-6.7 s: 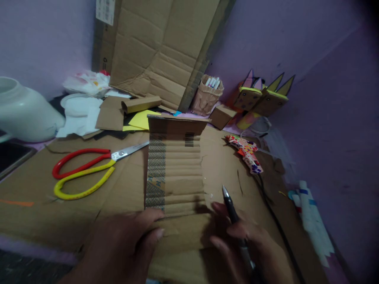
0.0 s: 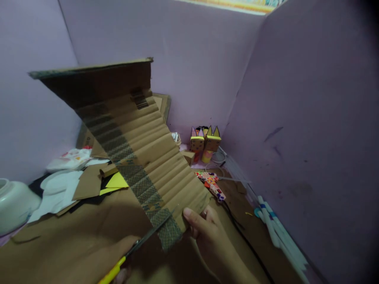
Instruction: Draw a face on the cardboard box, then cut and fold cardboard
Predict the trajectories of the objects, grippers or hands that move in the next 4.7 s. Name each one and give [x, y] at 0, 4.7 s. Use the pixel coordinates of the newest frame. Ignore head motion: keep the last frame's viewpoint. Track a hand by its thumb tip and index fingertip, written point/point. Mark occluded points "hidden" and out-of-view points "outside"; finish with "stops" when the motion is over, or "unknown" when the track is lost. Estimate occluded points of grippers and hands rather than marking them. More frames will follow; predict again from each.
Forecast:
creased corrugated cardboard sheet: [139, 150] [135, 216]
narrow taped cardboard strip: [185, 221] [205, 266]
right hand: [185, 209]/[177, 202] [193, 225]/[192, 203]

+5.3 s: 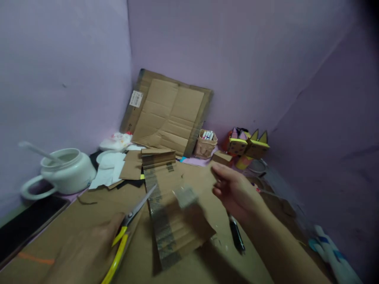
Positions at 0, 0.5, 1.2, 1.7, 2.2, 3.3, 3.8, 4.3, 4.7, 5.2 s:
creased corrugated cardboard sheet: [175, 209] [175, 209] [184, 223] [187, 213] [187, 210] [187, 200] stops
narrow taped cardboard strip: [188, 196] [119, 158] stops
right hand: [209, 165]/[212, 167] [208, 233]/[195, 209] outside/[204, 278] [208, 260]/[200, 251] [210, 268]/[199, 250] [207, 235]/[205, 224] [206, 239]/[203, 224] [207, 238]/[204, 223] [206, 234]/[203, 221] [205, 229]/[210, 211]

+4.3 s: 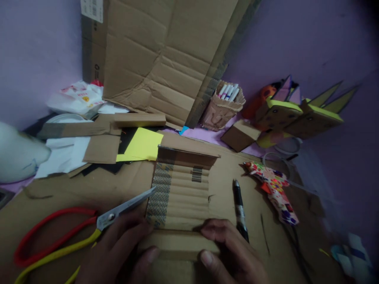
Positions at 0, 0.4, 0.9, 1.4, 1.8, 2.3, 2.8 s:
creased corrugated cardboard sheet: [181, 201] [181, 201] [181, 201] [193, 204] [200, 207] [191, 221] [188, 220]
left hand: [152, 246]/[151, 229] [145, 239]/[146, 218] [149, 231]/[148, 214] [156, 234]/[153, 211] [158, 240]/[156, 215] outside/[163, 205] [166, 275]/[160, 209]
right hand: [203, 252]/[202, 237] [203, 246]/[201, 229] [202, 242]/[212, 214] [211, 256]/[221, 201] outside/[221, 236] outside/[213, 256] outside/[208, 257]

